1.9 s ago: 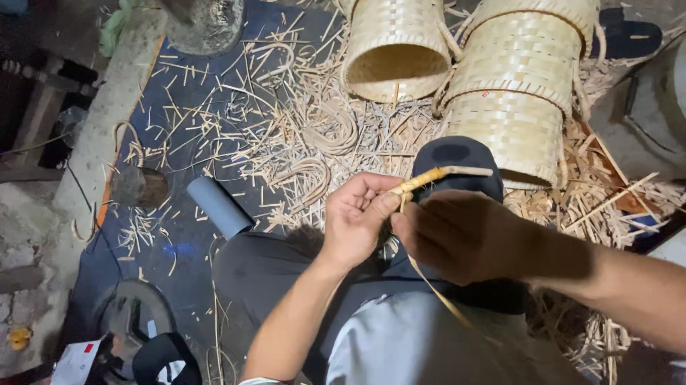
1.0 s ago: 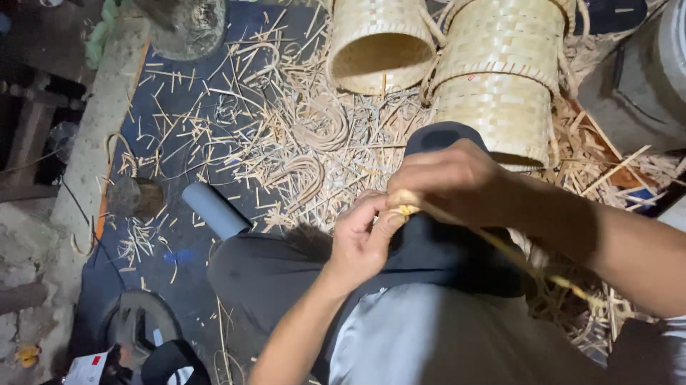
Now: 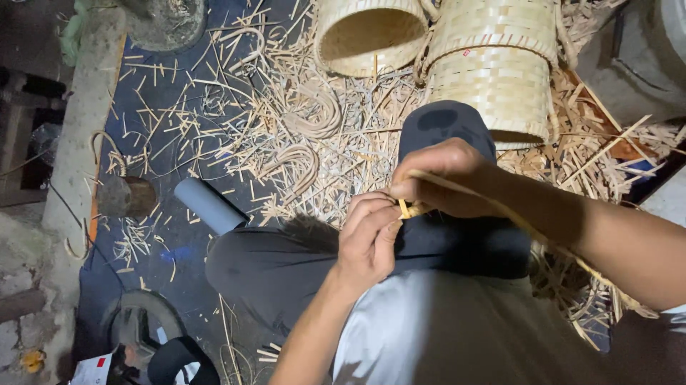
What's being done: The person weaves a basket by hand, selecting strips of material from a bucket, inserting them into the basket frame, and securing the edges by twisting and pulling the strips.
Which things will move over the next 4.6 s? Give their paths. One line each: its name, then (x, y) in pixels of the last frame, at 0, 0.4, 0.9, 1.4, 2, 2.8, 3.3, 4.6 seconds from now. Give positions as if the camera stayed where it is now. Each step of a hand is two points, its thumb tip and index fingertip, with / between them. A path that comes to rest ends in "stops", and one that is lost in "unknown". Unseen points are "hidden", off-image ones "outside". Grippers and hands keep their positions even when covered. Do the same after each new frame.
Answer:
U-shaped rattan handle: (409, 212) (412, 212) (383, 197) (361, 207) (373, 194) (384, 243) (405, 255) (382, 215)
long thin yellow binding strip: (498, 209) (497, 200) (472, 172) (451, 206) (417, 246) (454, 228) (492, 209) (375, 295)
left hand: (399, 218)/(397, 210) (399, 217)/(395, 206) (366, 205)/(368, 196) (319, 222)/(349, 209) (367, 209)/(371, 199) (380, 248)/(377, 241) (396, 257)/(395, 249) (371, 229)/(387, 224)
right hand: (399, 185)/(403, 192) (394, 194)/(418, 203) (473, 170)/(464, 165) (474, 220)/(478, 210) (424, 238)/(418, 224) (400, 219)/(400, 214) (418, 222)/(424, 224) (363, 260)/(340, 255)

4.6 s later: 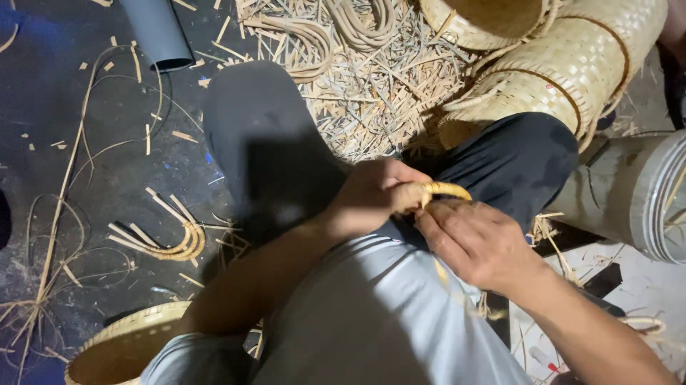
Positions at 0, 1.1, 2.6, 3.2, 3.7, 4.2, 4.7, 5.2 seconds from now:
U-shaped rattan handle: (434, 189) (450, 222) (436, 210) (431, 254) (490, 150) (470, 149) (466, 132) (448, 129)
long thin yellow binding strip: (442, 269) (481, 201) (439, 238) (450, 278) (548, 276) (451, 160) (486, 145) (436, 147)
left hand: (415, 195)/(426, 199) (423, 216)/(445, 214) (421, 230)/(418, 225) (423, 283)/(466, 255) (464, 153)/(479, 136) (454, 142)/(463, 135) (458, 127)/(459, 113) (429, 125)/(440, 117)
right hand: (434, 227)/(422, 210) (443, 196)/(441, 206) (434, 239)/(433, 239) (447, 292)/(454, 293) (466, 194)/(477, 168) (471, 173)/(465, 167) (486, 166)/(487, 152) (441, 162)/(434, 153)

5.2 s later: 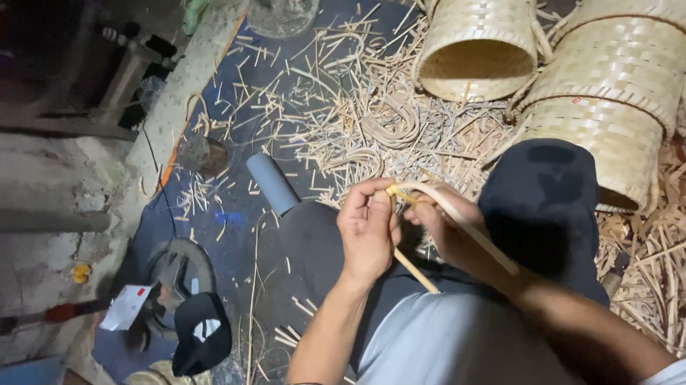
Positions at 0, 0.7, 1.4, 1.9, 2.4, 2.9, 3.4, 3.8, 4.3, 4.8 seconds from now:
U-shaped rattan handle: (401, 189) (400, 196) (403, 188) (387, 205) (385, 214) (396, 212) (374, 198) (406, 190) (399, 228) (386, 198)
long thin yellow binding strip: (412, 201) (418, 204) (414, 212) (430, 189) (419, 216) (461, 223) (408, 198) (502, 243) (417, 217) (416, 194)
left hand: (382, 193)/(391, 184) (392, 201)/(391, 191) (389, 192)/(393, 180) (370, 207)/(379, 198) (380, 217)/(391, 210) (386, 216)/(395, 204) (364, 203)/(370, 188) (394, 193)/(405, 185) (392, 223)/(392, 242) (378, 209)/(378, 192)
right hand: (422, 211)/(414, 206) (428, 217)/(414, 204) (424, 229)/(412, 227) (436, 184)/(428, 184) (426, 225)/(421, 223) (406, 205)/(401, 197) (410, 210)/(407, 201) (424, 202)/(422, 192) (417, 215)/(406, 204) (431, 203)/(422, 185)

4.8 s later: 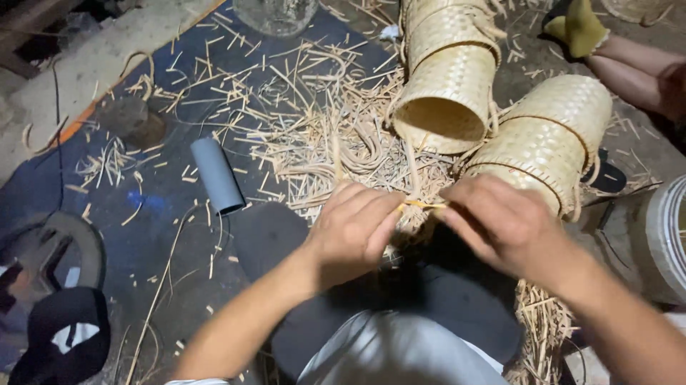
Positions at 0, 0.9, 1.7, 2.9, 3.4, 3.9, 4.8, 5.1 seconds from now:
U-shaped rattan handle: (405, 205) (396, 180) (401, 193) (398, 194) (408, 217) (401, 194) (401, 224) (407, 223)
long thin yellow binding strip: (434, 206) (419, 236) (414, 212) (409, 215) (424, 204) (408, 215) (408, 240) (417, 239)
left hand: (393, 214)/(400, 197) (388, 190)/(390, 172) (390, 197)/(400, 189) (385, 194)/(393, 188) (403, 214)/(405, 222) (395, 194)/(401, 187) (395, 225)/(404, 221) (401, 229)/(407, 224)
right hand: (445, 217)/(443, 199) (420, 242)/(421, 235) (421, 213)/(411, 217) (411, 226)/(402, 230) (434, 204)/(426, 196) (416, 224)/(402, 216) (418, 250)/(410, 242) (422, 251)/(415, 239)

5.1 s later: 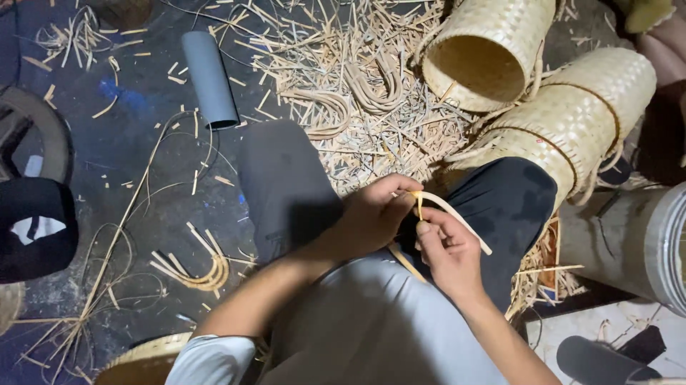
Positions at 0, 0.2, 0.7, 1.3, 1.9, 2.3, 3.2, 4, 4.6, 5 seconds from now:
U-shaped rattan handle: (414, 196) (414, 191) (426, 196) (426, 192) (436, 208) (429, 204) (424, 209) (432, 212) (427, 221) (432, 229)
long thin yellow binding strip: (420, 214) (422, 210) (432, 213) (434, 211) (450, 195) (432, 226) (425, 234) (435, 231) (437, 227) (469, 277)
left hand: (407, 201)/(414, 196) (407, 192)/(417, 186) (417, 200)/(432, 195) (421, 189)/(428, 183) (425, 211)/(434, 204) (419, 202)/(432, 198) (419, 208)/(428, 204) (424, 212)/(436, 206) (425, 217)/(437, 213) (430, 225)/(435, 220)
right hand: (423, 227)/(417, 214) (424, 224)/(418, 213) (428, 221)/(419, 222) (438, 235)/(437, 217) (467, 197)/(469, 190) (433, 250)/(423, 239) (424, 252)/(413, 252) (430, 239)/(423, 253) (435, 258)/(436, 244) (444, 220)/(438, 223)

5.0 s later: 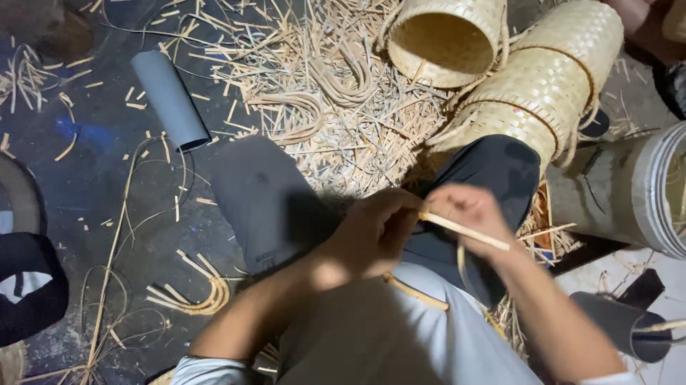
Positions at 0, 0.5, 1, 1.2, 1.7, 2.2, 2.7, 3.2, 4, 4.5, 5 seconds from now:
U-shaped rattan handle: (418, 216) (422, 202) (439, 213) (459, 195) (476, 190) (444, 188) (464, 185) (463, 191) (381, 192) (335, 188) (339, 197)
long thin yellow binding strip: (461, 257) (423, 224) (480, 239) (463, 206) (468, 203) (468, 208) (468, 196) (442, 209) (478, 242) (444, 132) (487, 159)
left hand: (416, 212)/(420, 207) (415, 200)/(423, 193) (430, 218)/(436, 213) (456, 203)/(458, 193) (464, 191)/(478, 175) (453, 177)/(468, 173) (461, 185)/(465, 175) (453, 193)/(464, 182) (403, 175)/(405, 168) (358, 167)/(357, 165) (367, 179)/(371, 178)
right hand: (429, 203)/(424, 207) (429, 245)/(423, 250) (472, 202)/(475, 192) (483, 233)/(478, 221) (470, 213)/(460, 204) (481, 227)/(470, 224) (476, 225)/(472, 207) (448, 232)/(444, 217) (668, 283)/(672, 279) (449, 299)/(457, 292) (461, 329)/(468, 320)

